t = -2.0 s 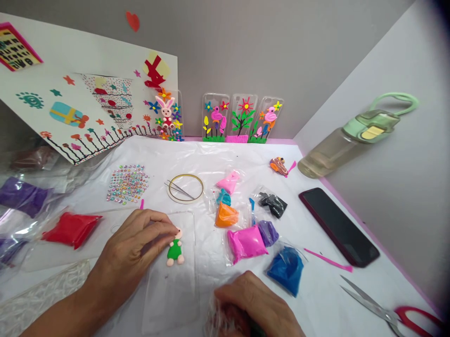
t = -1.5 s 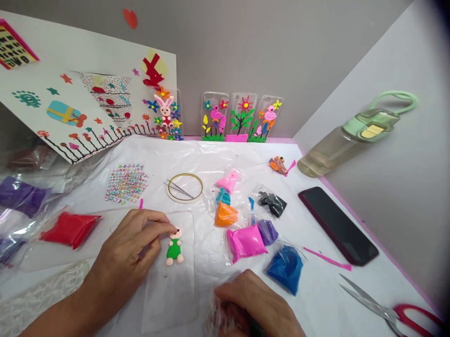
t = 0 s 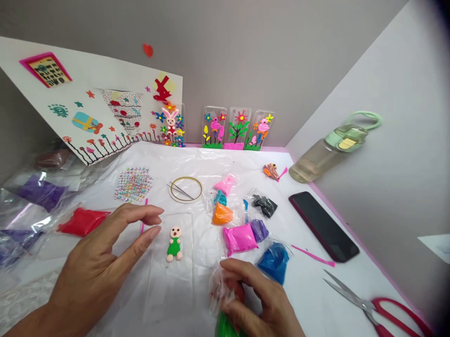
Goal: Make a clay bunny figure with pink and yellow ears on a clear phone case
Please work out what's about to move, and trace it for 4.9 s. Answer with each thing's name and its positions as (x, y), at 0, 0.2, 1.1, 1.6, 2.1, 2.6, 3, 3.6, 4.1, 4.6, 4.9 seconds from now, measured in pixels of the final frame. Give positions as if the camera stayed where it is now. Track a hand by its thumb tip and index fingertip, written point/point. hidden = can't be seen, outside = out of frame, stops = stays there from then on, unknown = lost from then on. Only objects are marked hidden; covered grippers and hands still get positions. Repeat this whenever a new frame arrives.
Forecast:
small bag of brown clay: (227, 289) (229, 299) outside outside outside outside hidden hidden hidden outside outside
right hand: (224, 298)/(219, 270) (222, 306)/(219, 282) outside outside outside outside unknown

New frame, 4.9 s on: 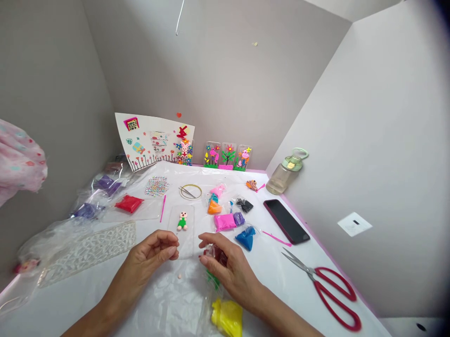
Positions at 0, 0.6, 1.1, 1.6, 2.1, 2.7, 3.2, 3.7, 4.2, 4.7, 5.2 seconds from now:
small bag of brown clay: (213, 255) (208, 259) (204, 265) (211, 269) (208, 276) (222, 255) (231, 240) stops
left hand: (177, 244)/(175, 243) (189, 261)/(193, 267) (188, 263)/(193, 266) (185, 253)/(189, 257) (189, 259)/(187, 261) (190, 257)/(185, 259) (195, 266)/(190, 270) (195, 269)/(196, 276) (196, 277)/(190, 286) (188, 259)/(190, 266) (184, 252)/(181, 273)
right hand: (201, 258)/(197, 242) (193, 271)/(194, 246) (192, 278)/(192, 251) (192, 278)/(189, 268) (192, 285)/(184, 272) (199, 265)/(201, 249) (195, 271)/(191, 269) (193, 278)/(187, 274) (199, 274)/(192, 282) (207, 247)/(201, 246) (203, 253)/(200, 250)

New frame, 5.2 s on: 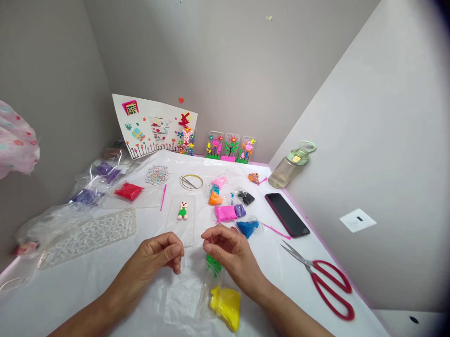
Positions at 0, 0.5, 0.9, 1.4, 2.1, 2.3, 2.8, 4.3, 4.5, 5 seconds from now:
left hand: (185, 241)/(180, 261) (187, 244)/(186, 244) (184, 242)/(183, 248) (187, 245)/(180, 251) (184, 240)/(181, 253) (189, 248)/(191, 247) (194, 252)/(194, 255) (188, 246)/(192, 250) (187, 246)/(190, 249) (184, 239)/(185, 252)
right hand: (204, 243)/(201, 240) (205, 241)/(206, 250) (202, 244)/(201, 247) (201, 246)/(205, 253) (201, 244)/(200, 251) (197, 252)/(199, 246) (197, 258)/(192, 258) (204, 246)/(202, 249) (207, 246)/(207, 250) (210, 235)/(205, 247)

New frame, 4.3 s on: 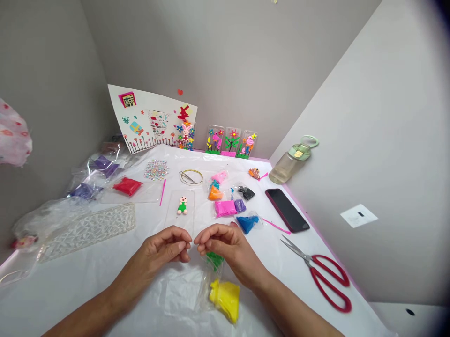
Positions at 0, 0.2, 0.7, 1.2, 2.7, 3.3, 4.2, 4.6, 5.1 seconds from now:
left hand: (187, 240)/(191, 244) (186, 241)/(190, 244) (183, 234)/(184, 246) (188, 241)/(187, 244) (180, 195)/(178, 198) (179, 205)/(175, 211) (175, 207)/(176, 212) (176, 207)/(178, 209) (175, 212)/(178, 214)
right hand: (203, 241)/(201, 244) (206, 241)/(206, 244) (209, 229)/(205, 241) (206, 236)/(204, 234) (189, 209)/(189, 208) (187, 213)/(186, 214) (184, 212)/(187, 216) (185, 210)/(185, 212) (184, 213)/(181, 215)

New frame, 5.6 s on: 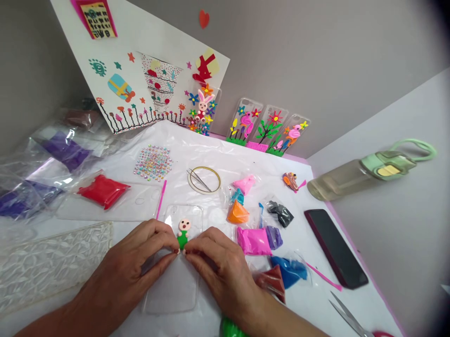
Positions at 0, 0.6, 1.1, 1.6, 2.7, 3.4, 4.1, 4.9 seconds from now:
right hand: (188, 254)/(182, 259) (188, 253)/(185, 259) (187, 254)/(184, 260) (186, 255)/(182, 260) (187, 257)/(187, 259) (187, 257)/(184, 256) (189, 253)/(183, 257) (195, 265)/(184, 257)

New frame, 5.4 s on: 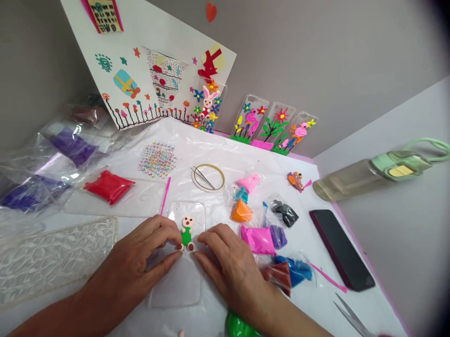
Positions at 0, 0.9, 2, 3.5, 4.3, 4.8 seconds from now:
left hand: (181, 251)/(181, 250) (179, 237)/(177, 247) (171, 237)/(168, 234) unknown
right hand: (198, 253)/(195, 248) (195, 253)/(187, 248) (210, 243)/(196, 228) unknown

